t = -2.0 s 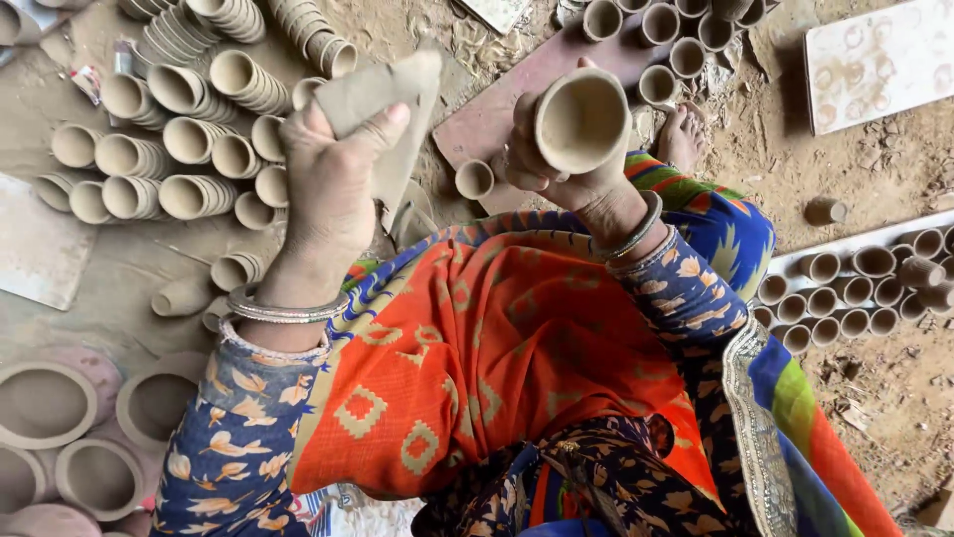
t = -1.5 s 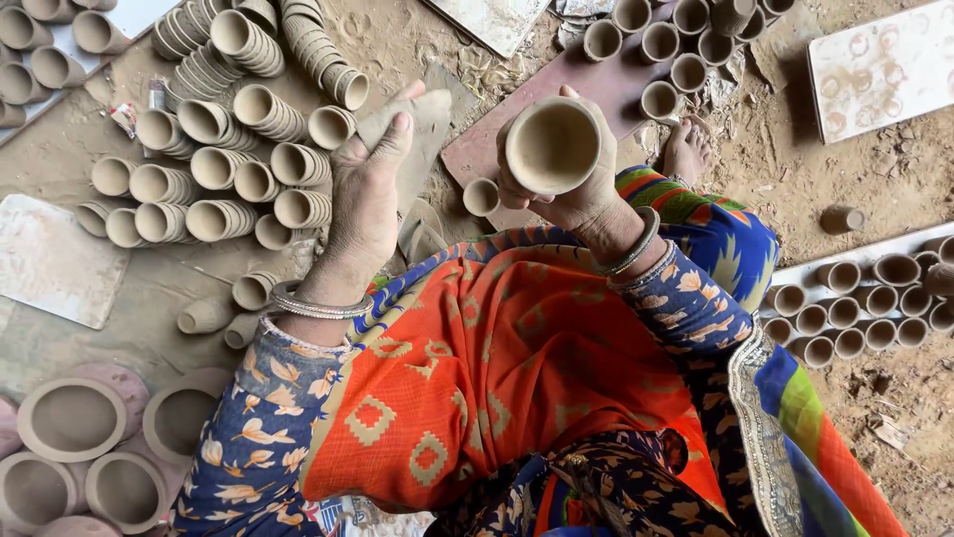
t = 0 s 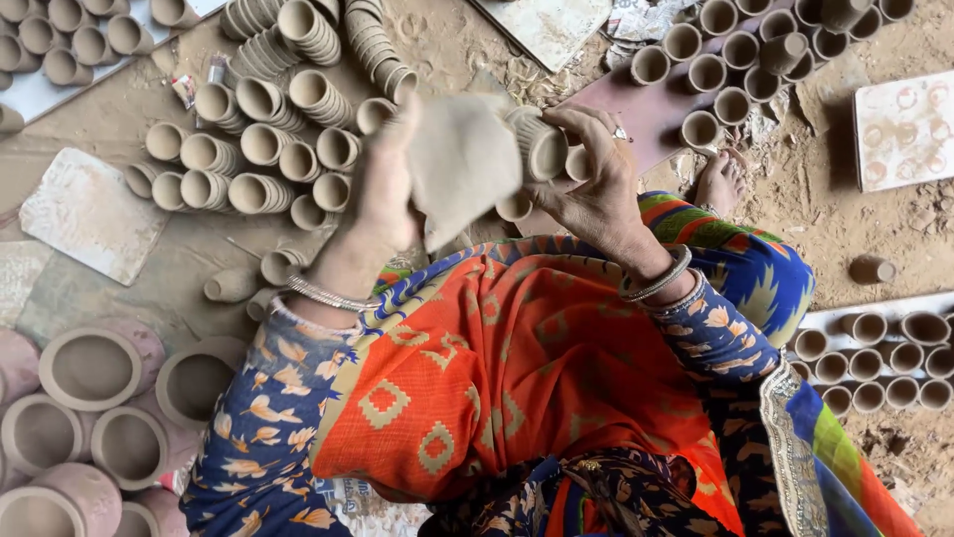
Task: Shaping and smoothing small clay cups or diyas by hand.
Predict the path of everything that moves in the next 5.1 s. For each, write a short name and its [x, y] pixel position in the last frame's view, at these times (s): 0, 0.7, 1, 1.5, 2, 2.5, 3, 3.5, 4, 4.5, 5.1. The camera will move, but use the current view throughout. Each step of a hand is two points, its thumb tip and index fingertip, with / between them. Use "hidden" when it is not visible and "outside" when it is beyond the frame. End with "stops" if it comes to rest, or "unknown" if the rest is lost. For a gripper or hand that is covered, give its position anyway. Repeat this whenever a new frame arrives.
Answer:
flat clay-covered smoothing pad: [459, 161] [142, 273] [225, 351] [196, 383] [214, 333] [292, 281] [334, 244] [457, 136] [443, 152] [468, 175] [457, 172]
small patterned clay cup: [578, 164] [578, 164] [578, 164] [578, 164] [578, 164] [578, 164] [578, 164] [578, 164] [579, 148] [552, 88] [518, 108]
left hand: [404, 90]/[472, 103] [49, 284]/[81, 243] [186, 355]/[211, 335] [172, 396]/[188, 372] [182, 333]/[197, 312] [260, 269]/[286, 275] [106, 288]/[151, 293] [402, 101]/[455, 136] [401, 117]/[430, 125] [431, 149]/[467, 152] [415, 152]/[449, 147]
right hand: [519, 184]/[550, 116] [533, 199]/[540, 153] [526, 208]/[530, 175] [534, 205]/[535, 180] [545, 211]/[546, 190] [542, 214]/[540, 192] [575, 187]/[580, 168] [587, 178]/[601, 168] [575, 170]/[574, 159] [585, 102]/[546, 109] [537, 119]/[505, 121]

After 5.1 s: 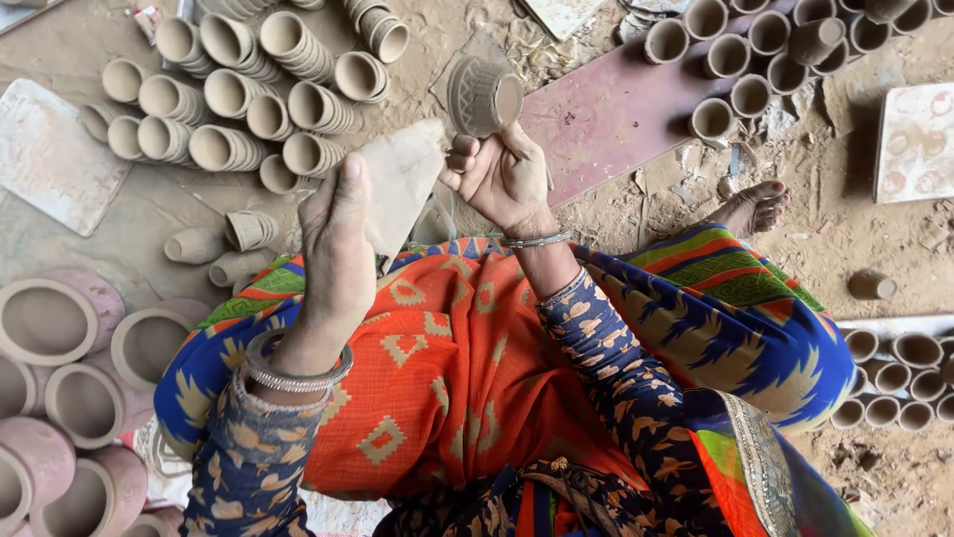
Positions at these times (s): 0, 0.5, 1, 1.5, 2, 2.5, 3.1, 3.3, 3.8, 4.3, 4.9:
flat clay-covered smoothing pad: [400, 179] [437, 208] [486, 186] [523, 172] [524, 173] [544, 164] [563, 155] [554, 142] [527, 145] [528, 170] [553, 214]
small patterned clay cup: [484, 98] [520, 125] [515, 135] [596, 118] [549, 145] hidden hidden hidden hidden hidden hidden
left hand: [348, 160]/[394, 149] [405, 185]/[441, 158] [474, 182]/[489, 169] [518, 165]/[524, 141] [539, 173]/[543, 175] [550, 46]/[541, 53] [577, 148]/[579, 156] [568, 137]/[568, 142] [532, 135]/[530, 135] [535, 164]/[535, 166] [570, 237]/[557, 228]
right hand: [508, 110]/[471, 112] [551, 88]/[472, 114] [526, 103]/[492, 97] [746, 18]/outside [576, 280]/[580, 243] [561, 321]/[562, 277] [566, 323]/[554, 268] [570, 312]/[565, 272] [578, 311]/[585, 277] [577, 306]/[584, 269] [631, 255]/[641, 220]

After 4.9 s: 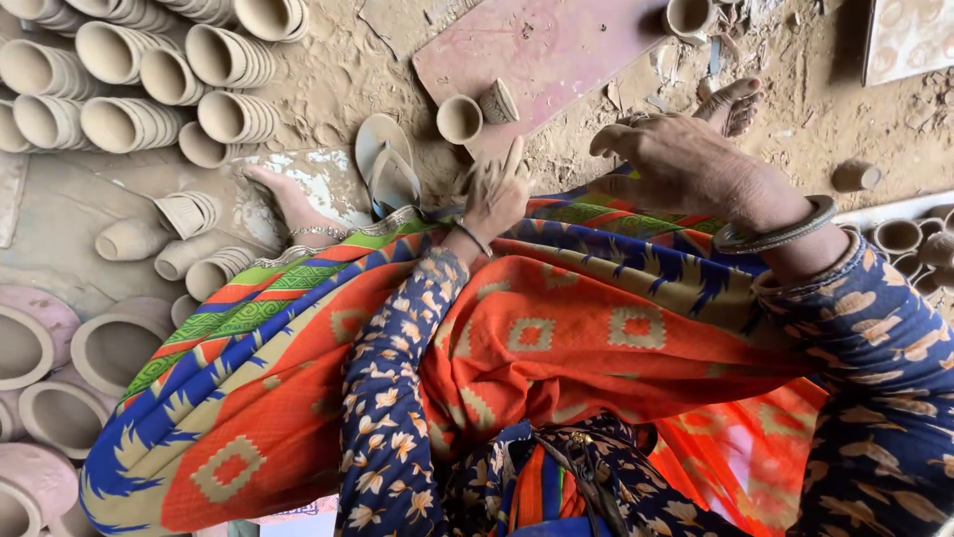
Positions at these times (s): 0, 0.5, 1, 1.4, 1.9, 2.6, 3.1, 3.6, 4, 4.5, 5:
flat clay-covered smoothing pad: [511, 158] [514, 152] [541, 203] [491, 175] [459, 154] [456, 144] [478, 161] [484, 178] [511, 196] [481, 186] [462, 180]
small patterned clay cup: [498, 103] [530, 123] [547, 146] [545, 136] [550, 130] [552, 126] [518, 153] [542, 138] [537, 159] hidden hidden
left hand: [533, 181]/[519, 173] [532, 167]/[524, 159] [548, 215]/[552, 185] [443, 129]/[484, 123] [408, 121]/[447, 104] [407, 125]/[449, 109] [470, 138]/[499, 117] [484, 190]/[505, 185] [535, 207]/[527, 208] outside [476, 170]/[474, 181]
right hand: [586, 197]/[594, 155] [597, 179]/[604, 150] [590, 112]/[575, 100] [582, 136]/[560, 123] [584, 139]/[572, 127] [586, 119]/[576, 121] [571, 177]/[542, 172] [591, 171]/[562, 152] [590, 156]/[574, 128] [594, 165]/[589, 130] [582, 159]/[577, 128]

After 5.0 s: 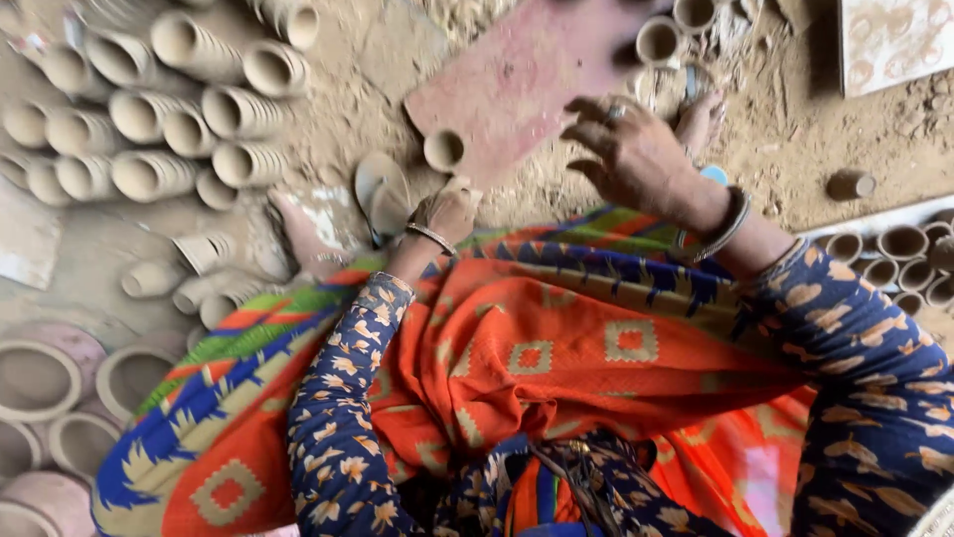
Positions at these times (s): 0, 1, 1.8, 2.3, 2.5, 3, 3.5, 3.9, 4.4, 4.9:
flat clay-covered smoothing pad: [462, 191] [452, 184] [454, 159] [491, 154] [501, 148] [496, 146] [490, 145] [494, 156] [496, 174] [449, 156]
small patterned clay cup: [443, 149] [475, 145] [521, 148] [519, 170] [513, 191] [524, 182] [524, 176] [559, 157] [556, 166] [489, 149]
left hand: [475, 182]/[474, 192] [418, 150]/[441, 140] [422, 143]/[465, 113] [475, 157]/[509, 133] [483, 160]/[523, 142] [480, 161]/[508, 136] [477, 164]/[501, 137] [472, 161]/[492, 136] [493, 173]/[511, 145] [432, 159]/[458, 112]
right hand: [570, 169]/[564, 139] [547, 164]/[542, 137] [561, 130]/[529, 126] [541, 213]/[541, 181] [526, 235]/[558, 148] [530, 236]/[535, 152] [534, 225]/[557, 142] [606, 151]/[582, 153] [606, 138]/[575, 140] [498, 188]/[500, 141]

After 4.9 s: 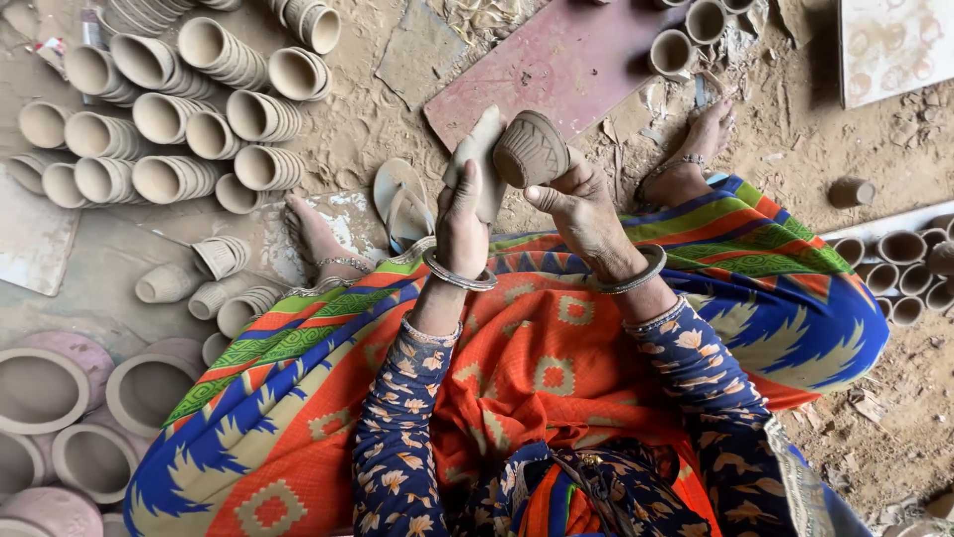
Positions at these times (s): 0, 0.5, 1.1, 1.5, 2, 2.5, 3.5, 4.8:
flat clay-covered smoothing pad: [480, 157] [500, 165] [475, 146] [432, 143] [430, 165] [446, 163] [472, 159] hidden
small patterned clay cup: [531, 151] [528, 157] [513, 170] [487, 170] [499, 149] [532, 141] [508, 183] hidden
left hand: [465, 159]/[488, 113] [529, 171]/[493, 109] [489, 148]/[475, 84] [400, 135]/[424, 87] [394, 190]/[419, 105] [483, 160]/[466, 102] [425, 154]/[464, 85] [530, 17]/[512, 6]
right hand: [526, 190]/[527, 143] [520, 200]/[518, 183] [514, 198]/[517, 193] [508, 199]/[507, 184] [537, 154]/[514, 131] [519, 175]/[520, 168] [521, 219]/[513, 183] [495, 148]/[518, 148]

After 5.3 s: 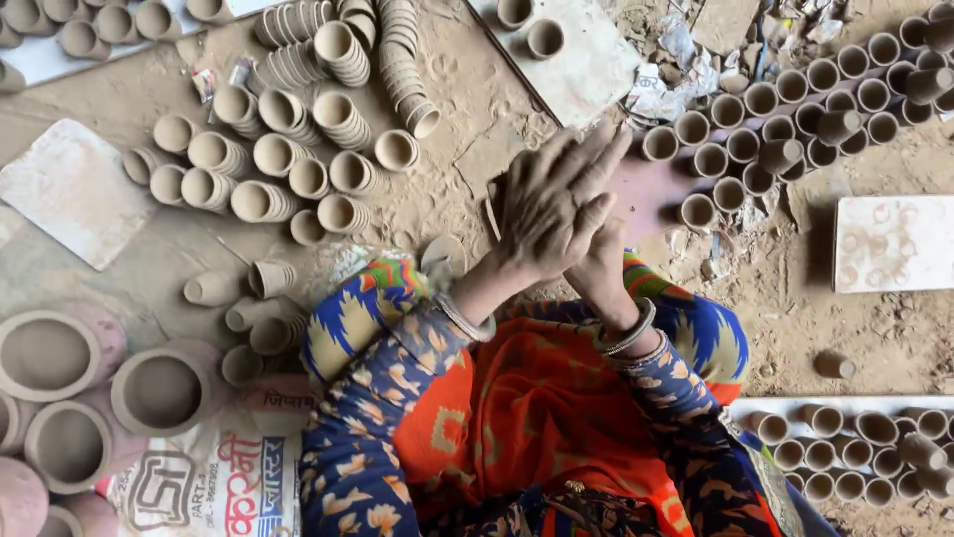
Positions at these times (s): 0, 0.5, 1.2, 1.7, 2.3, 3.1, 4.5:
flat clay-covered smoothing pad: hidden [520, 131] hidden hidden [546, 132] hidden [460, 209]
small patterned clay cup: hidden [557, 170] [583, 178] [576, 181] [566, 187] hidden [546, 194]
left hand: [591, 170]/[585, 102] [492, 67]/[543, 34] [567, 90]/[568, 51] [595, 135]/[592, 81] [520, 100]/[554, 58] [571, 164]/[584, 121] [414, 171]/[464, 153]
right hand: [551, 226]/[549, 221] [579, 202]/[579, 175] [588, 195]/[585, 177] [577, 200]/[584, 177] [622, 179]/[581, 154] [564, 224]/[563, 204] [545, 230]/[547, 220]

